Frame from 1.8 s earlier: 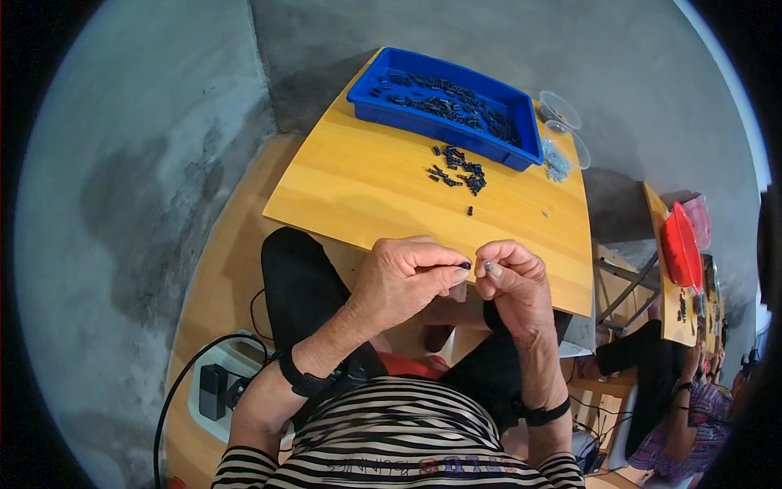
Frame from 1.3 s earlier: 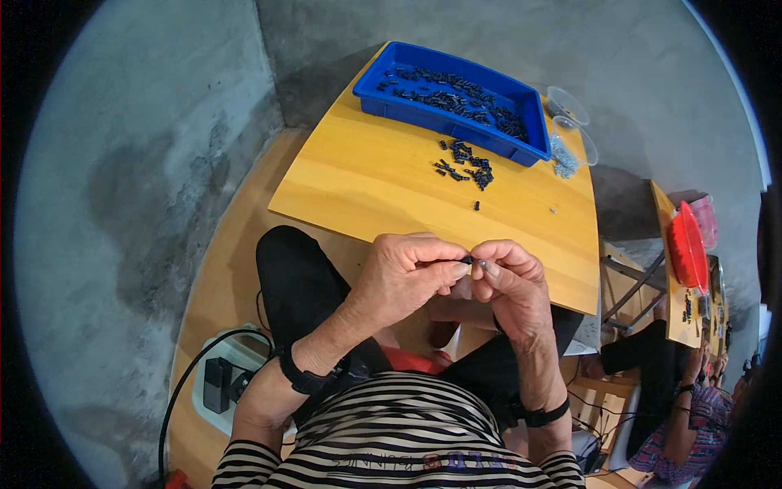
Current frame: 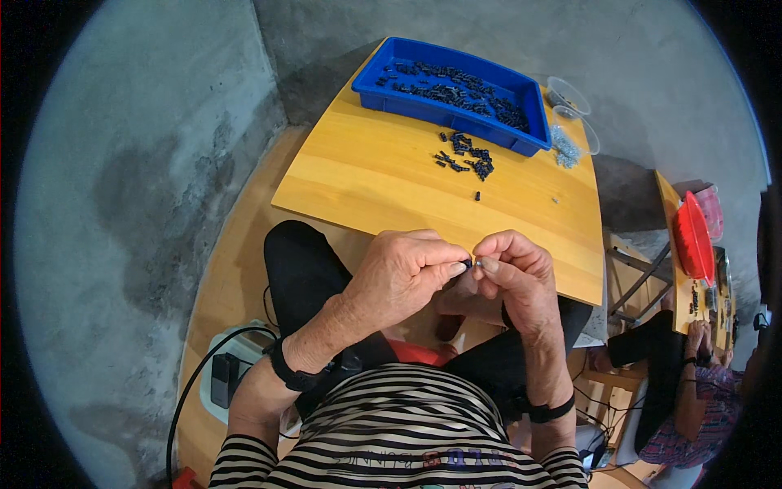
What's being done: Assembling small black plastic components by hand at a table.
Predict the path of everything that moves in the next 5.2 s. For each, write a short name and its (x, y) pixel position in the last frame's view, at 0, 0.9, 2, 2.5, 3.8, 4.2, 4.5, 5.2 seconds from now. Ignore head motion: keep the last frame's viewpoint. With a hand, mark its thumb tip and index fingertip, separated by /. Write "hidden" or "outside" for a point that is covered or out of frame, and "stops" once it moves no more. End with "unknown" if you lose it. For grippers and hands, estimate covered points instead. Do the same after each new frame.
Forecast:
small black plastic housing: (467, 263) (462, 282) (474, 275) (469, 279) (462, 285) (458, 269) (458, 270) (461, 278)
tiny pale blue insert: (478, 264) hidden (476, 276) (472, 282) hidden hidden hidden (462, 275)
left hand: (455, 264)/(462, 258) (454, 288)/(458, 277) (467, 281)/(473, 273) (465, 284)/(469, 275) (458, 290)/(463, 282) (453, 275)/(459, 266) (446, 272)/(456, 266) (442, 263)/(460, 276)
right hand: (484, 260)/(478, 251) (470, 276)/(463, 263) (484, 268)/(471, 260) (474, 277)/(464, 266) (467, 283)/(456, 273) (469, 273)/(461, 258) (457, 285)/(458, 260) (455, 294)/(461, 267)

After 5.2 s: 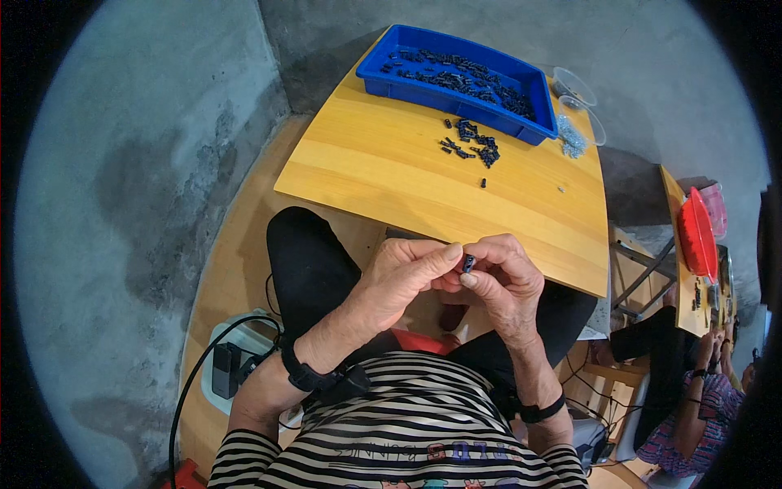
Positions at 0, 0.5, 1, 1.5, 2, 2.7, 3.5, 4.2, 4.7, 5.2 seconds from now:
small black plastic housing: (468, 264) (458, 257) (449, 251) (447, 245) (450, 248) (453, 263) (452, 263) (444, 256) stops
small black plastic cap: (484, 182) (484, 182) (484, 182) (484, 182) (477, 206) (463, 253) (457, 258) (449, 250) (448, 255) (442, 255)
left hand: (449, 249)/(466, 262) (458, 267)/(461, 269) (447, 258)/(452, 252) (444, 253)/(447, 247) (447, 256)/(450, 246) (450, 273)/(449, 258) (447, 270)/(445, 261) (445, 262)/(442, 260) (447, 270)/(443, 269) (441, 264)/(440, 264)
right hand: (462, 280)/(467, 253) (457, 278)/(460, 253) (547, 217)/(543, 209) (498, 185)/(500, 176) (501, 177)/(498, 185) (478, 240)/(463, 247) (465, 246)/(457, 252) (462, 240)/(450, 248) (457, 243)/(448, 245) (448, 245)/(444, 248)

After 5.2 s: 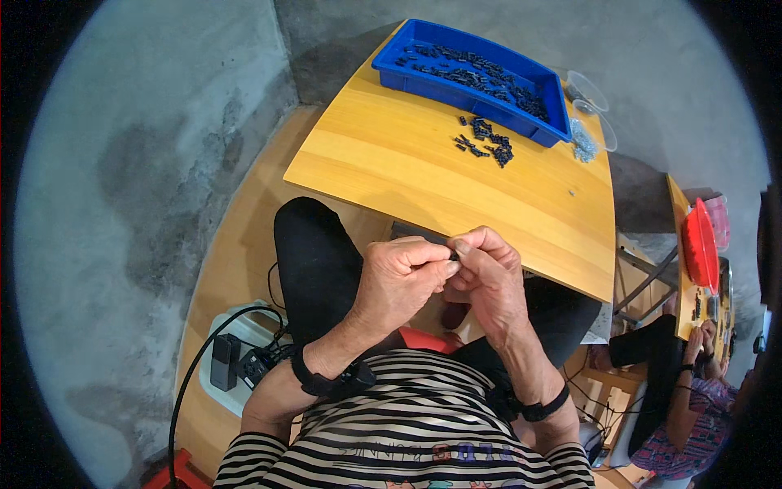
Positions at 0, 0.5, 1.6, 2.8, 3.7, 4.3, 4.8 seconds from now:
small black plastic housing: (453, 257) (461, 259) (480, 209) hidden hidden hidden hidden
left hand: (453, 263)/(453, 262) (459, 268)/(461, 264) (480, 217)/(478, 207) (459, 236)/(450, 235) (456, 232)/(450, 230) stops
right hand: (461, 243)/(457, 247) (467, 243)/(463, 246) (486, 203)/(482, 202) (467, 242)/(480, 237) (458, 241)/(474, 232) (455, 237)/(472, 235) (453, 236)/(469, 232)

